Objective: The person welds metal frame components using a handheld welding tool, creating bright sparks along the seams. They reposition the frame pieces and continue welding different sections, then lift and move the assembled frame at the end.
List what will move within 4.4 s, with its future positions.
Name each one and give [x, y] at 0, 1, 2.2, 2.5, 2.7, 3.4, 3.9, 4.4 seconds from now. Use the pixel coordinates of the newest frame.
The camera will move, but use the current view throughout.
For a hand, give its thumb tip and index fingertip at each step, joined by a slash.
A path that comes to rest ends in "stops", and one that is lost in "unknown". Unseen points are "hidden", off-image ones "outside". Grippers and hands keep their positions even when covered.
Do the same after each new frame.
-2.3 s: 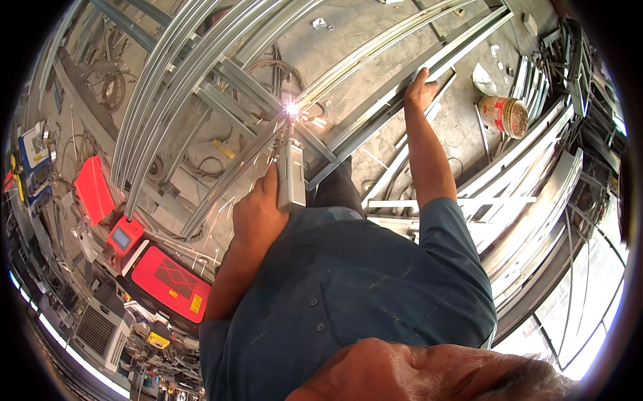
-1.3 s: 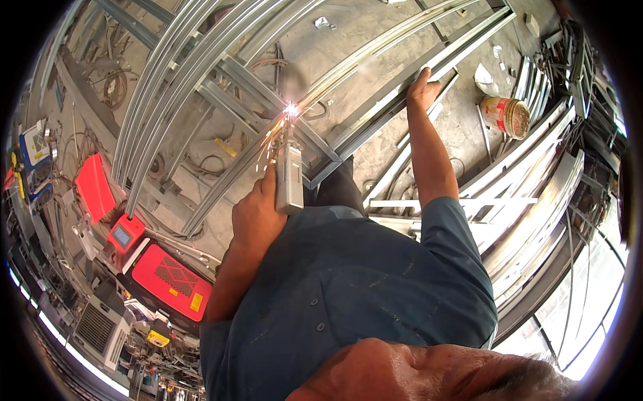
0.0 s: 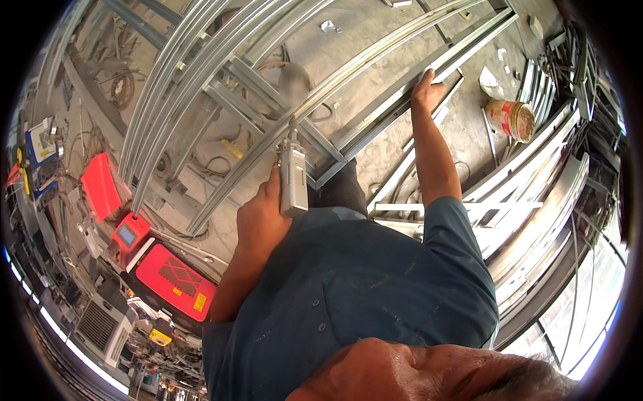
silver handheld laser welding gun: [293, 180] [214, 196] [237, 105] [227, 112] stops
left hand: [287, 207]/[274, 166] [239, 231]/[221, 197] [232, 123]/[242, 115] [223, 129]/[233, 123] [222, 131]/[230, 128] [222, 131]/[228, 134] stops
right hand: [428, 70]/[435, 84] [348, 107]/[367, 97] [182, 172]/[176, 167] [176, 177]/[169, 173] stops

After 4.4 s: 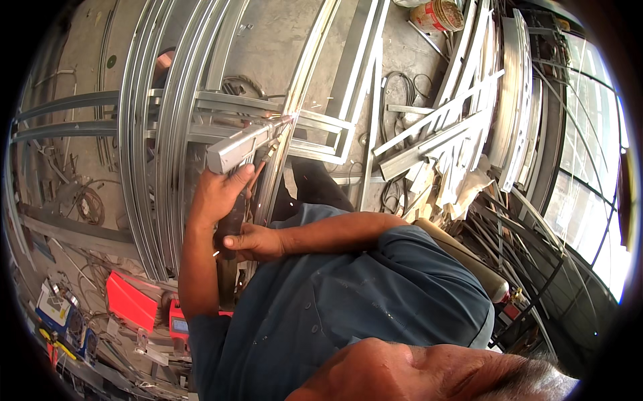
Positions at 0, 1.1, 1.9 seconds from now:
left hand: [251, 165]/[251, 164] [251, 173]/[248, 162] [252, 179]/[248, 169]

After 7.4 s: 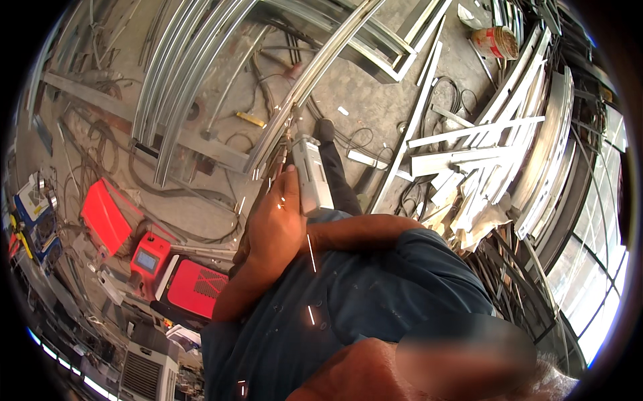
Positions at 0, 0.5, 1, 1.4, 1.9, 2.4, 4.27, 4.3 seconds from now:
silver handheld laser welding gun: [311, 175] [250, 171] [227, 140] [226, 135] [229, 133] [228, 134] [234, 145] [234, 145]
left hand: [295, 206]/[287, 162] [256, 204]/[251, 180] [231, 168]/[234, 148] [228, 160]/[234, 148] [231, 157]/[236, 145] [229, 159]/[234, 147] [233, 171]/[235, 153] [233, 171]/[235, 153]

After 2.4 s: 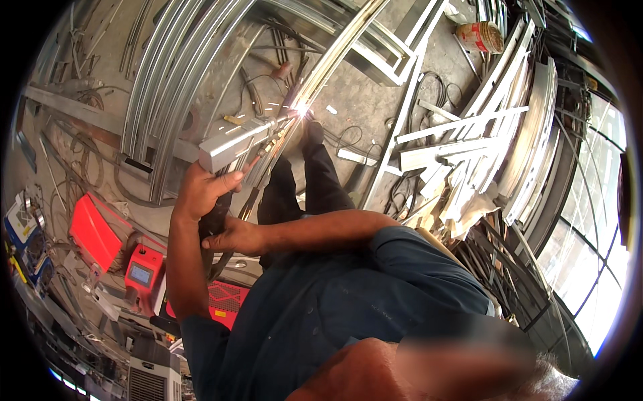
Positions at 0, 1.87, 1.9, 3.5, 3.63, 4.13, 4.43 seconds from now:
silver handheld laser welding gun: [232, 145] [238, 156] [238, 156] [484, 56] [490, 48] [487, 30] [470, 26]
long galvanized steel rail: [367, 14] [367, 14] [367, 14] outside [336, 1] outside [331, 12]
left hand: [239, 174]/[241, 159] [243, 186]/[242, 165] [242, 186]/[241, 166] [313, 66]/[308, 54] [308, 66]/[304, 61] [345, 55]/[317, 35] [462, 82]/[449, 43]
right hand: [203, 245]/[196, 232] [207, 253]/[197, 238] [207, 253]/[197, 238] [448, 115]/[426, 103] [461, 99]/[443, 89] [469, 79]/[450, 73] [446, 94]/[424, 87]

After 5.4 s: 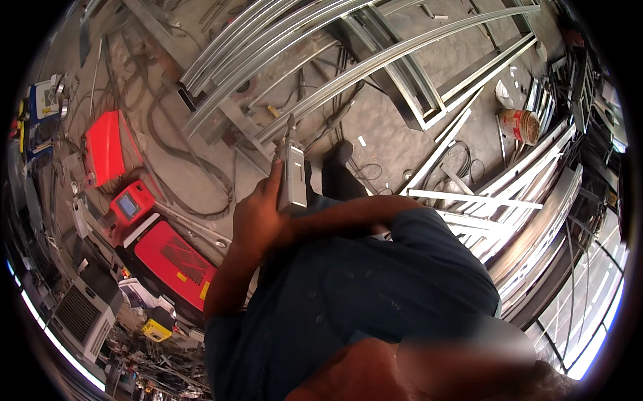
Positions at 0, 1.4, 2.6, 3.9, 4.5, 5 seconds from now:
silver handheld laser welding gun: [292, 176] [266, 179] [265, 182] [265, 200] [221, 122] [228, 120]
left hand: [282, 212]/[275, 161] [251, 199]/[256, 156] [253, 199]/[253, 158] [256, 224]/[252, 176] [219, 135]/[227, 129] [226, 132]/[232, 126]

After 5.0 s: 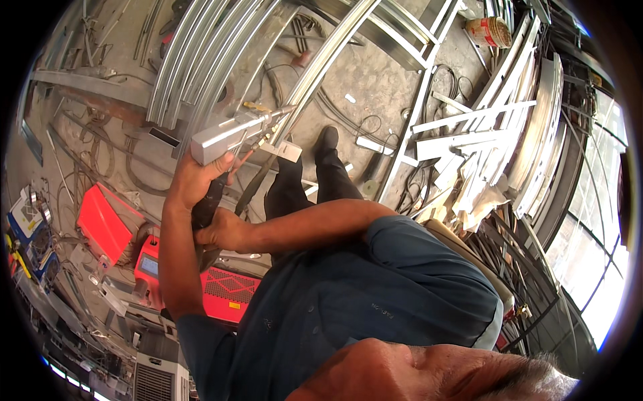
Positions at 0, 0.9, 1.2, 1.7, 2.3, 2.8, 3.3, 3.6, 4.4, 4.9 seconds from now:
silver handheld laser welding gun: [225, 137] [225, 137] [224, 139] [223, 141] [202, 189] [338, 114] [386, 46] [379, 45] [374, 45] [372, 44]
left hand: [234, 153]/[235, 142] [234, 153]/[234, 137] [233, 155]/[234, 139] [231, 159]/[231, 146] [213, 218]/[209, 195] [338, 161]/[330, 111] [393, 70]/[399, 19] [390, 65]/[389, 17] [382, 62]/[382, 17] [382, 62]/[379, 16]
right hand: [193, 238]/[190, 232] [191, 238]/[187, 231] [192, 239]/[188, 234] [192, 241]/[190, 238] [220, 272]/[216, 258] [299, 227]/[287, 214] [335, 142]/[322, 133] [345, 140]/[330, 131] [327, 138]/[313, 130] [323, 137]/[311, 130]

